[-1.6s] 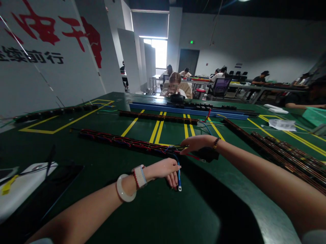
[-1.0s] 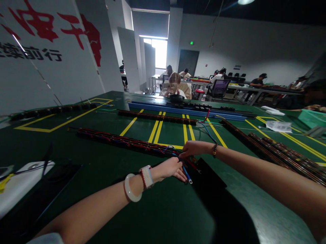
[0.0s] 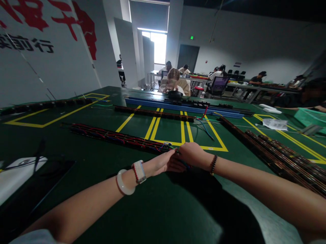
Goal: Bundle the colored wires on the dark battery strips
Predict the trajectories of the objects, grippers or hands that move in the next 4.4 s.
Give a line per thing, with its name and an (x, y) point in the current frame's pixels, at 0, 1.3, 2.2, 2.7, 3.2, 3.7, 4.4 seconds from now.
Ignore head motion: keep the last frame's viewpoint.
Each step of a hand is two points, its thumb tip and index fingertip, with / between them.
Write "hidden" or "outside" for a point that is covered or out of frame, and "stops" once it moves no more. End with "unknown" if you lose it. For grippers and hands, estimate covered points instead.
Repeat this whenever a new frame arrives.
right hand: (177, 154)/(183, 155) (177, 159)/(179, 161) (184, 161)/(190, 162) (190, 155)/(189, 157) (188, 139)/(188, 140) (186, 152)/(178, 144) (183, 147)/(178, 147)

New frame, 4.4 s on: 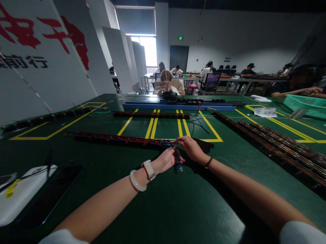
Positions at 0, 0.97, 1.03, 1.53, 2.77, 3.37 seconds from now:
dark battery strip with red wiring and black end box: (124, 141) (126, 139) (127, 140) (128, 139) (122, 139) (134, 133)
left hand: (176, 148)/(180, 150) (178, 146)/(178, 154) (177, 146)/(176, 154) (176, 153)/(169, 159) (172, 163)/(171, 168) (175, 160)/(175, 164)
right hand: (180, 141)/(176, 142) (182, 143)/(179, 139) (182, 143)/(180, 141) (182, 141)/(179, 141) (152, 146)/(158, 141) (172, 136)/(175, 130)

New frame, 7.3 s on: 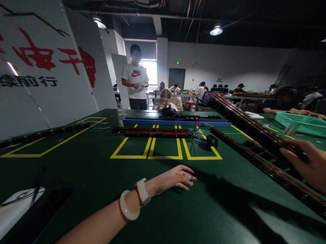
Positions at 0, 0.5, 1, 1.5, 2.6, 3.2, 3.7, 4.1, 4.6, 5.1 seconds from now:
dark battery strip with copper rails and colored leads: (273, 141) (236, 177) (224, 174) (209, 163) (153, 165) (133, 167) (139, 169) (141, 169) (140, 168) (132, 167)
left hand: (191, 177)/(193, 172) (197, 161)/(202, 164) (186, 160)/(191, 164) (165, 151)/(171, 154) (179, 187)/(185, 198) (196, 207)/(205, 220) (208, 187)/(215, 192) (207, 175)/(218, 184) (209, 173)/(216, 173) (200, 167)/(204, 169)
right hand: (282, 152)/(282, 142) (209, 170)/(205, 164) (245, 185)/(235, 171) (228, 172)/(222, 159) (169, 173)/(171, 161) (154, 176)/(153, 161) (212, 178)/(208, 171) (209, 176)/(213, 180) (209, 176)/(211, 181) (202, 172)/(199, 172)

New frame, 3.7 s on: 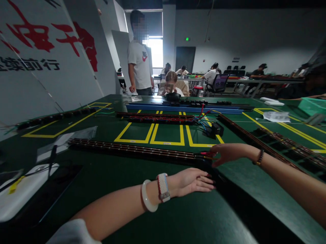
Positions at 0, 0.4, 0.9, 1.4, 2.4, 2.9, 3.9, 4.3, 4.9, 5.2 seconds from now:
dark battery strip with copper rails and colored leads: (140, 152) (142, 153) (141, 153) (133, 150) (128, 150) stops
left hand: (207, 174)/(214, 179) (208, 163)/(219, 171) (210, 161)/(218, 161) (201, 154)/(206, 156) (202, 154)/(209, 155) (202, 157)/(210, 162) (203, 158)/(209, 163) (206, 156)/(208, 164) (204, 158)/(209, 162) (205, 162)/(206, 172)
right hand: (213, 165)/(210, 159) (210, 164)/(214, 168) (210, 164)/(211, 169) (203, 159)/(200, 159) (208, 155)/(207, 158) (194, 138)/(195, 145) (207, 147)/(216, 155) (186, 137)/(186, 138) (211, 159)/(218, 167) (210, 155)/(216, 164)

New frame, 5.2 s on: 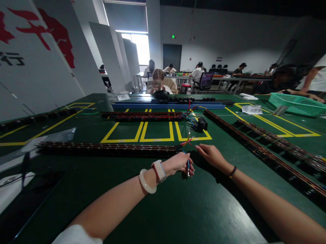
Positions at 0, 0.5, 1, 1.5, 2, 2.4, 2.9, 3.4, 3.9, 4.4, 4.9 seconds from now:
left hand: (192, 153)/(193, 162) (192, 157)/(186, 165) (185, 151)/(190, 150) (193, 161)/(196, 156) (189, 148)/(193, 150) (188, 148)/(191, 149) (188, 148)/(197, 151) (189, 148)/(196, 151) (189, 150)/(194, 153) (189, 150)/(196, 153) (192, 153)/(194, 156)
right hand: (195, 147)/(202, 154) (195, 149)/(200, 155) (178, 150)/(172, 146) (186, 155)/(184, 144) (189, 153)/(184, 144) (191, 155)/(185, 148) (196, 148)/(198, 151) (192, 138)/(195, 144) (173, 132)/(180, 135) (198, 145)/(203, 157) (189, 138)/(198, 148)

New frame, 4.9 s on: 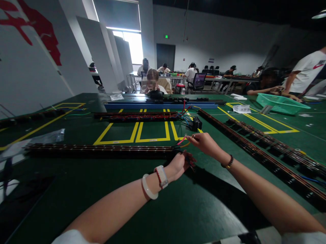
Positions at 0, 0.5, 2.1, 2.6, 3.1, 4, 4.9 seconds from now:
dark battery strip with copper rails and colored leads: (108, 151) (107, 150) (109, 151) hidden hidden (118, 137) (132, 121)
left hand: (188, 152)/(190, 154) (188, 151)/(191, 154) (173, 154)/(171, 150) unknown
right hand: (186, 137)/(194, 146) (167, 135)/(176, 140) (183, 164)/(183, 163) (144, 192)/(137, 177) (159, 160)/(155, 147) (166, 137)/(171, 129) (172, 124)/(173, 118)

